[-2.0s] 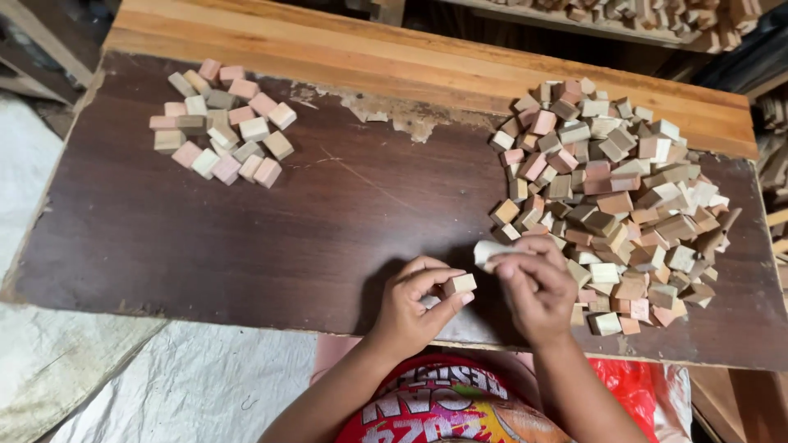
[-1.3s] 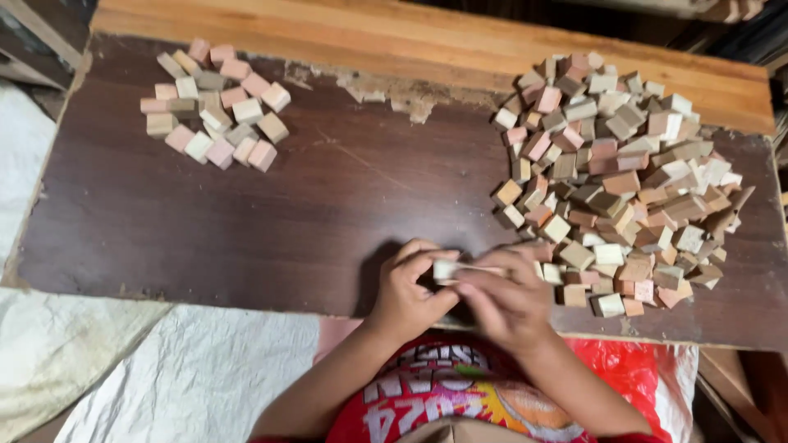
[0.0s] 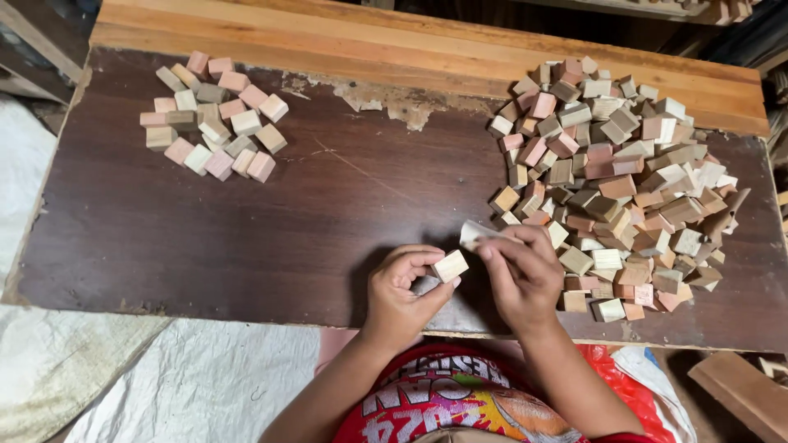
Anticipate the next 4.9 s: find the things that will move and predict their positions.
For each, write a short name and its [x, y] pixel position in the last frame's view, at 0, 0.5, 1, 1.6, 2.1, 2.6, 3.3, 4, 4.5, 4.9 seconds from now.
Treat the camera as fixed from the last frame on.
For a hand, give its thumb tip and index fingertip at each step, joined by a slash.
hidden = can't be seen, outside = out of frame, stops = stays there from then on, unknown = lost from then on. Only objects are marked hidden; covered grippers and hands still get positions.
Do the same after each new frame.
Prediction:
folded piece of sandpaper: [475, 235] [429, 237] [401, 253] [419, 216] [409, 235] [398, 233] [242, 88] outside [507, 80] [404, 229]
pale cream wooden block: [451, 266] [423, 262] [402, 267] [404, 254] [389, 253] [349, 231] [205, 105] [216, 107] stops
brown wooden block: [506, 221] [506, 221] [506, 221] [506, 221] [506, 221] [506, 221] [506, 221] [448, 215] [401, 209] [401, 260]
left hand: [452, 278]/[436, 257] [430, 271]/[414, 254] [419, 271]/[400, 251] [412, 268]/[382, 246] [389, 261]/[381, 239] [347, 236]/[334, 216] [224, 101]/[195, 87] [512, 216]/[510, 204] [402, 221]/[401, 185] [409, 275]/[387, 236]
right hand: [477, 255]/[475, 252] [442, 253]/[441, 250] [422, 261]/[422, 259] [426, 238]/[426, 234] [412, 260]/[412, 245] [404, 253]/[399, 243] [250, 94]/[249, 82] [567, 10]/[563, 16] [520, 135]/[520, 119] [412, 255]/[404, 243]

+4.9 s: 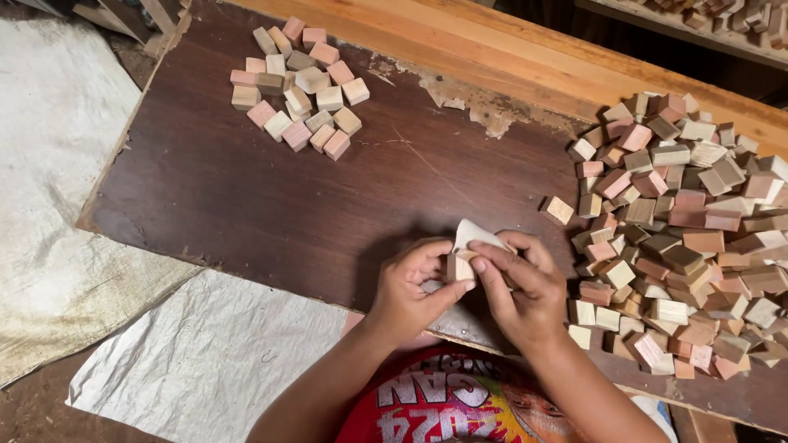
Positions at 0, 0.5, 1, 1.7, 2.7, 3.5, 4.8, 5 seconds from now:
folded piece of sandpaper: [474, 237] [463, 247] [466, 257] [476, 236] [469, 261] [509, 227] [481, 232] [493, 234]
left hand: [469, 284]/[452, 240] [461, 279]/[445, 243] [473, 283]/[459, 250] [467, 283]/[455, 251] [470, 289]/[454, 253] [457, 293]/[457, 254] [473, 273]/[473, 241] [478, 279]/[480, 244]
right hand: [477, 265]/[472, 252] [469, 269]/[461, 264] [468, 275]/[468, 275] [471, 258]/[472, 261] [471, 274]/[472, 277] [492, 259]/[488, 256] [483, 262]/[477, 254] [488, 266]/[483, 263]

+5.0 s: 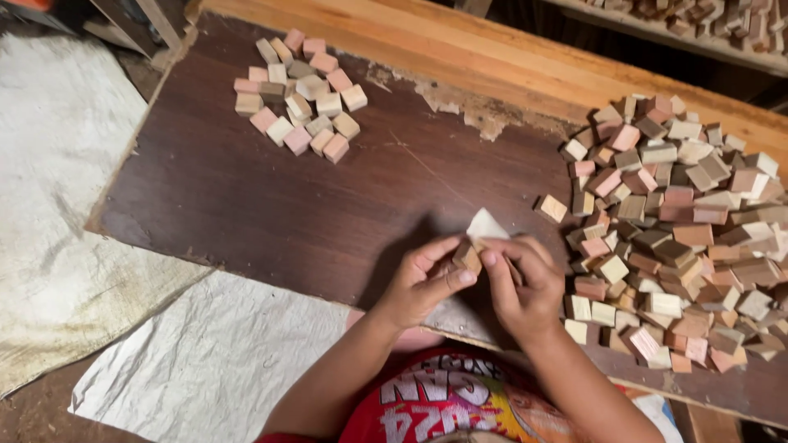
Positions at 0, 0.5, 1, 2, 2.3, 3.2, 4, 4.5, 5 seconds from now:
folded piece of sandpaper: [486, 226] [477, 208] [491, 195] [462, 211] [463, 213] [469, 213] [468, 215] [476, 219] [463, 227]
brown wooden block: [468, 256] [455, 242] [459, 243] [450, 234] [450, 237] [455, 240] [455, 243] [457, 245] [427, 233]
left hand: [473, 271]/[475, 237] [456, 260]/[454, 221] [454, 257]/[452, 218] [451, 238]/[446, 216] [446, 236]/[440, 217] [450, 242]/[453, 219] [458, 251]/[449, 241] [457, 256]/[449, 233] [427, 239]/[422, 214]
right hand: [483, 257]/[477, 255] [474, 237]/[470, 233] [485, 223]/[483, 219] [467, 231]/[461, 219] [469, 234]/[463, 225] [485, 233]/[475, 224] [470, 238]/[468, 236] [488, 237]/[483, 232] [469, 246]/[466, 237]

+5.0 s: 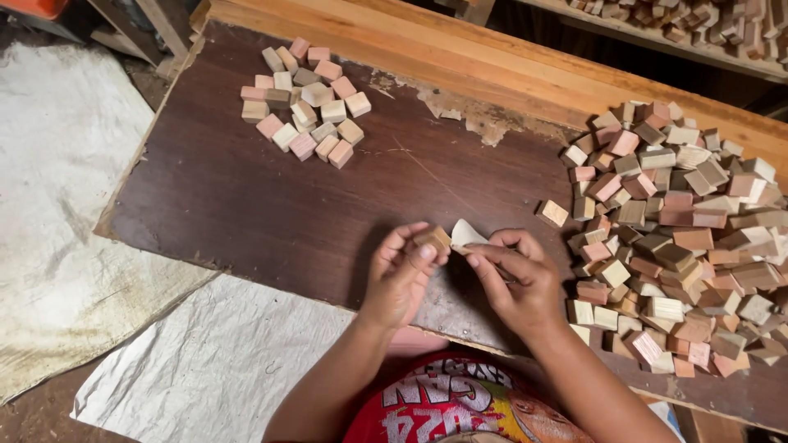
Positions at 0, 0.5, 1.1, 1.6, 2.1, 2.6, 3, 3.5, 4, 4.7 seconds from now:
folded piece of sandpaper: [467, 235] [354, 113] [540, 62] [605, 195] [518, 254] [481, 251] [491, 240] [490, 245] [490, 256] [497, 246]
brown wooden block: [432, 241] [282, 116] stops
orange-tan wooden block: [553, 213] [553, 213] [553, 213] [529, 203] [488, 257] [470, 267] [477, 255] [478, 266] [481, 273] [475, 258]
left hand: [432, 247]/[427, 223] [284, 124]/[270, 115] [503, 204]/[510, 186] [531, 219]/[537, 186] [493, 291]/[484, 230] [483, 287]/[474, 245] [486, 276]/[477, 236] [485, 282]/[478, 243] [490, 290]/[479, 249] [475, 282]/[467, 245]
right hand: [473, 254]/[470, 245] [357, 126]/[353, 119] [556, 73]/[536, 46] [598, 214]/[616, 173] [509, 264]/[511, 265] [489, 271]/[489, 260] [492, 261]/[494, 251] [493, 263]/[493, 255] [496, 271]/[498, 262] [508, 263]/[500, 248]

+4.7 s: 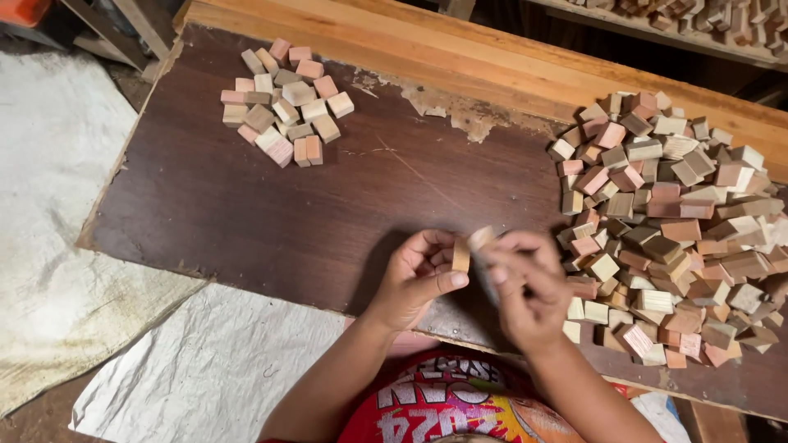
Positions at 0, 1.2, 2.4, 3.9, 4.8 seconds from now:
folded piece of sandpaper: [481, 242] [464, 230] [455, 242] [482, 240] [468, 232]
orange-tan wooden block: [461, 255] [451, 253] [444, 246] [443, 248] [445, 252]
left hand: [462, 279]/[453, 242] [456, 266]/[455, 229] [452, 255]/[449, 222] [455, 261]/[446, 233] [453, 262]/[449, 234]
right hand: [493, 260]/[485, 244] [473, 256]/[467, 245] [463, 259]/[459, 250] [483, 266]/[477, 253] [484, 257]/[478, 239]

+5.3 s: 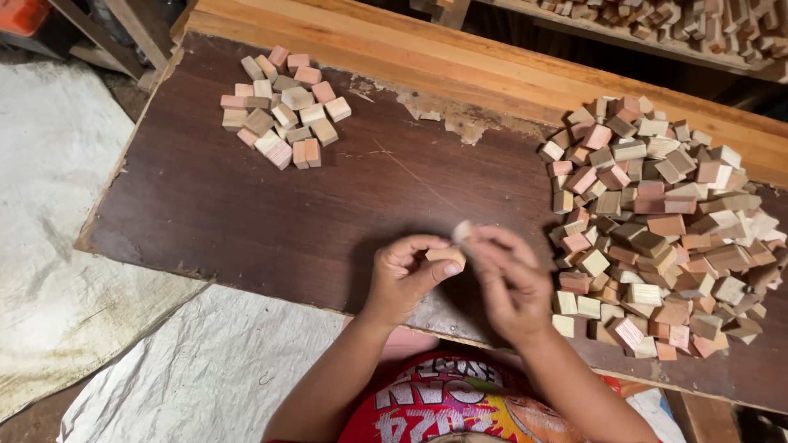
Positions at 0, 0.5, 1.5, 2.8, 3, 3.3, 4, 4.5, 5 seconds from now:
folded piece of sandpaper: [462, 233] [465, 256] [457, 257] [473, 255] [486, 228] [461, 243] [470, 246] [452, 265] [510, 237]
orange-tan wooden block: [446, 256] [443, 258] [462, 237] [450, 241] [451, 248] [442, 253] [451, 249] [446, 237] [454, 250]
left hand: [456, 266]/[446, 245] [454, 266]/[441, 243] [454, 258]/[454, 222] [442, 250]/[449, 227] [437, 252]/[444, 227] [451, 260]/[446, 236] [456, 259]/[440, 244] [441, 248]/[436, 227] [460, 265]/[446, 234]
right hand: [481, 258]/[475, 241] [478, 269]/[470, 254] [475, 264]/[468, 250] [492, 259]/[479, 245] [500, 242]/[488, 228] [475, 260]/[463, 242] [477, 260]/[468, 242] [472, 268]/[457, 253] [509, 259]/[497, 240]

